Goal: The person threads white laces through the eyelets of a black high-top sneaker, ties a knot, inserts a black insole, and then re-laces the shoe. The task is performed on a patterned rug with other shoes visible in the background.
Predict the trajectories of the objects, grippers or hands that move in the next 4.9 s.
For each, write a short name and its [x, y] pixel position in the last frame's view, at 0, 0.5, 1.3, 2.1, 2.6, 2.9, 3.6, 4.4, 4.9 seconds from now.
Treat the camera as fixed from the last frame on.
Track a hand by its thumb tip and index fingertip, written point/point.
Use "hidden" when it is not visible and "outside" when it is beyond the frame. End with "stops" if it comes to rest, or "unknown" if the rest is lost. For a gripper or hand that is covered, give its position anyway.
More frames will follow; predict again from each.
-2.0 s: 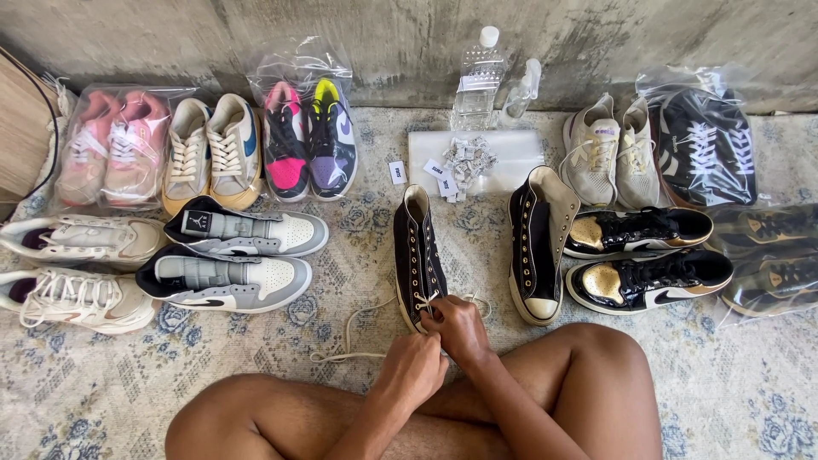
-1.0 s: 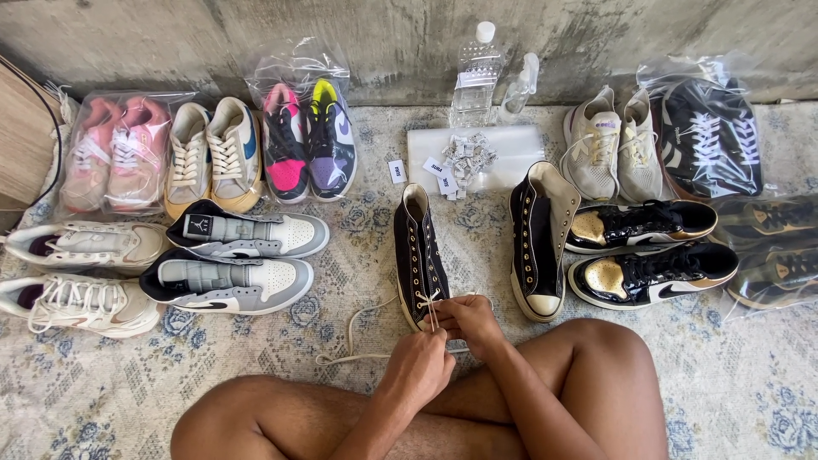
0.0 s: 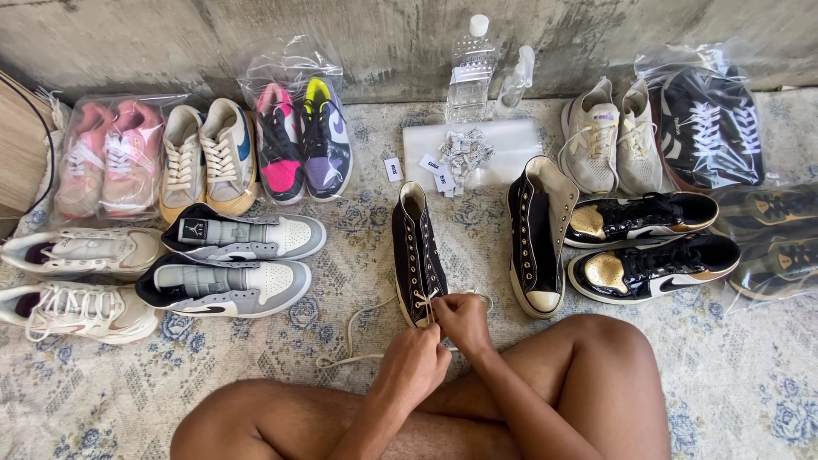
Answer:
white shoelace: [426, 304] [425, 304] [421, 305] [420, 310] [402, 316] [393, 316] [384, 313] [378, 348] [384, 348]
left hand: [434, 347]/[436, 347] [420, 336]/[416, 336] [421, 337]/[417, 337] [414, 341]/[414, 343] [373, 334]/[370, 343] [344, 331]/[343, 343] [338, 330]/[337, 345] [365, 352]/[359, 363] [375, 354]/[367, 363]
right hand: [441, 306]/[435, 318] [434, 304]/[425, 304] [430, 306]/[417, 303] [428, 303]/[418, 301] [432, 301]/[424, 302] [433, 299]/[425, 304] [401, 321]/[413, 292] [389, 345]/[380, 333] [394, 344]/[387, 333]

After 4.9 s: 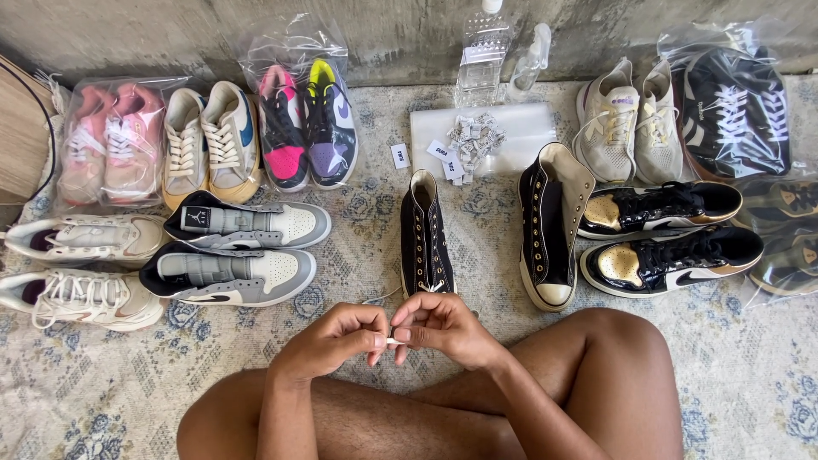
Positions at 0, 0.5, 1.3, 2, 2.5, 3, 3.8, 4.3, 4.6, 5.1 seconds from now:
white shoelace: [392, 340] [400, 318] [413, 297] [398, 275] [401, 272] [403, 271] [408, 270] [392, 289] [392, 304] [429, 296]
left hand: [384, 346]/[375, 355] [384, 324]/[382, 336] [346, 298]/[346, 311] [267, 265]/[273, 271] [252, 260]/[260, 265] [246, 262]/[252, 270] [252, 266]/[259, 257] [229, 312]/[234, 302] [220, 292]/[223, 299] [399, 324]/[402, 318]
right hand: [403, 336]/[396, 324] [418, 322]/[416, 314] [472, 291]/[467, 287] [480, 283]/[477, 278] [498, 279]/[493, 277] [503, 280]/[498, 277] [501, 281]/[498, 277] [483, 287]/[480, 278] [463, 300]/[457, 296] [444, 290]/[450, 294]

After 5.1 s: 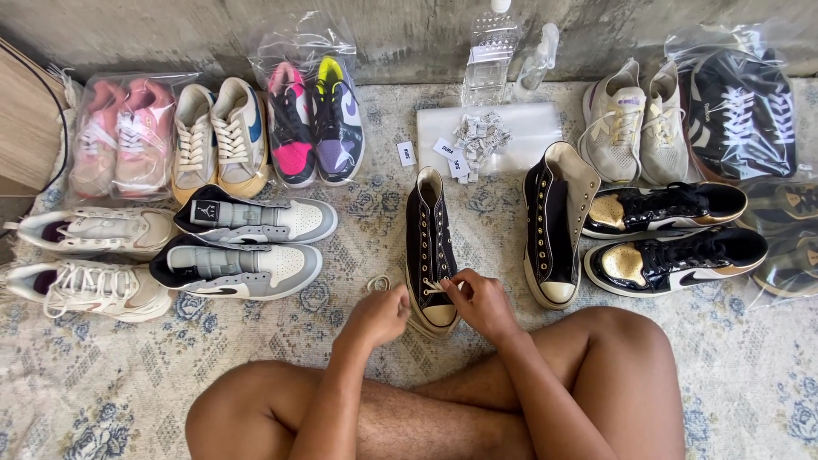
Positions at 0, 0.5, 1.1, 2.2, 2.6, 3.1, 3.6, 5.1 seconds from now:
left hand: [401, 318]/[404, 313] [429, 260]/[409, 261] [410, 259]/[413, 273] [409, 264]/[409, 269] [407, 264]/[412, 269] [424, 277]/[400, 300] [416, 279]/[424, 285] [419, 262]/[420, 281]
right hand: [446, 285]/[452, 289] [443, 262]/[461, 261] [436, 268]/[419, 256] [428, 231]/[434, 229] [429, 250]/[430, 253] [411, 334]/[426, 334] [446, 271]/[450, 285] [444, 261]/[447, 261]

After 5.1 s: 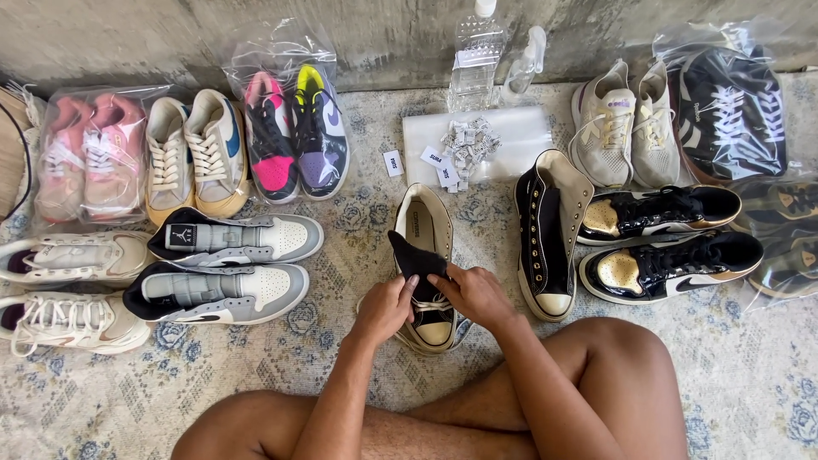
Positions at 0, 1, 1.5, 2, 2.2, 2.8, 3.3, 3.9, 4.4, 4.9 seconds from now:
left hand: [414, 281]/[415, 299] [414, 276]/[412, 306] [412, 279]/[410, 302] [407, 265]/[403, 287] [409, 264]/[410, 268] [410, 270]/[414, 265] [416, 272]/[411, 266] [418, 274]/[411, 256] [409, 269]/[401, 256] [425, 279]/[404, 246]
right hand: [438, 278]/[442, 276] [433, 280]/[446, 303] [443, 283]/[443, 285] [443, 271]/[437, 269] [443, 270]/[437, 266] [438, 272]/[433, 272] [440, 281]/[437, 271] [453, 262]/[445, 252] [450, 270]/[448, 253] [437, 280]/[438, 240]

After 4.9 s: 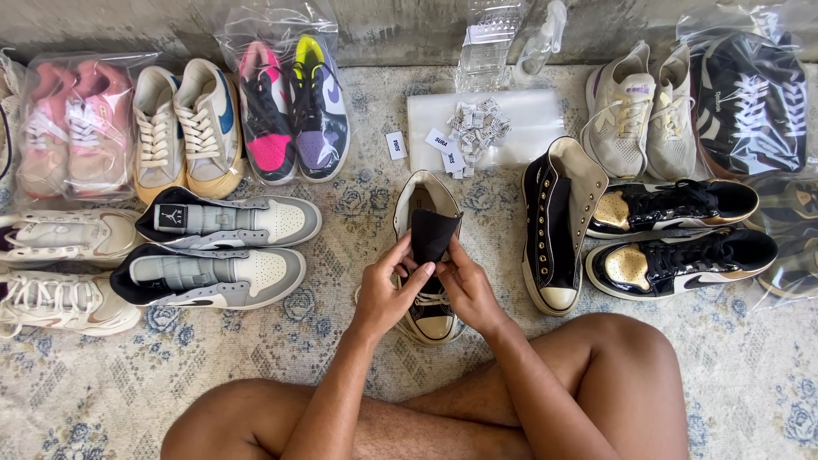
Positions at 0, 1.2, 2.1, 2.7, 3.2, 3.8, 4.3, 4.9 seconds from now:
left hand: [430, 268]/[409, 233] [415, 271]/[416, 257] [433, 283]/[430, 284] [465, 295]/[445, 281] [462, 287]/[442, 271] [468, 295]/[443, 268] [459, 296]/[438, 274] [462, 315]/[437, 274]
right hand: [442, 269]/[445, 227] [423, 282]/[421, 263] [427, 234]/[422, 210] [434, 212]/[433, 213] [440, 220]/[439, 222] [443, 226]/[443, 228] [439, 226]/[440, 229] [439, 238]/[441, 245]

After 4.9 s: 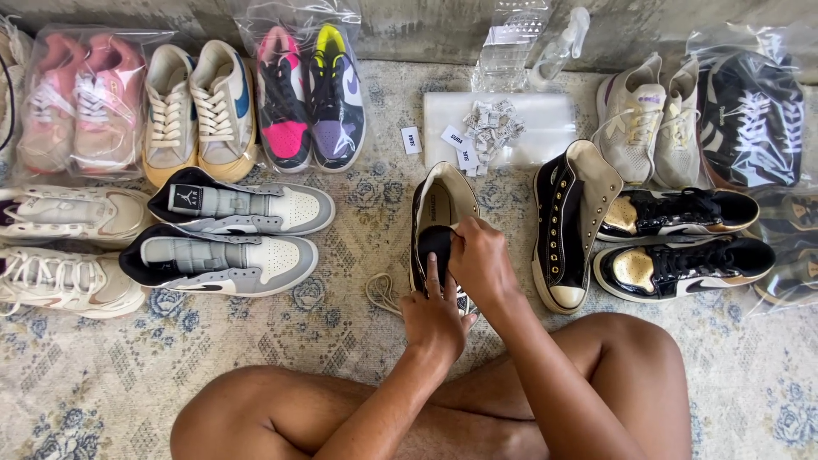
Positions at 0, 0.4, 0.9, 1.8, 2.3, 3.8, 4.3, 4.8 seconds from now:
left hand: [472, 312]/[447, 271] [472, 309]/[443, 279] [470, 300]/[450, 271] [445, 300]/[439, 292] [458, 332]/[441, 287] [412, 279]/[411, 271] stops
right hand: [454, 235]/[456, 242] [443, 223]/[444, 226] [454, 228]/[453, 230] [421, 270]/[419, 249] [436, 265]/[425, 244] [428, 241]/[420, 225] [417, 220]/[425, 231] [417, 219]/[418, 225]

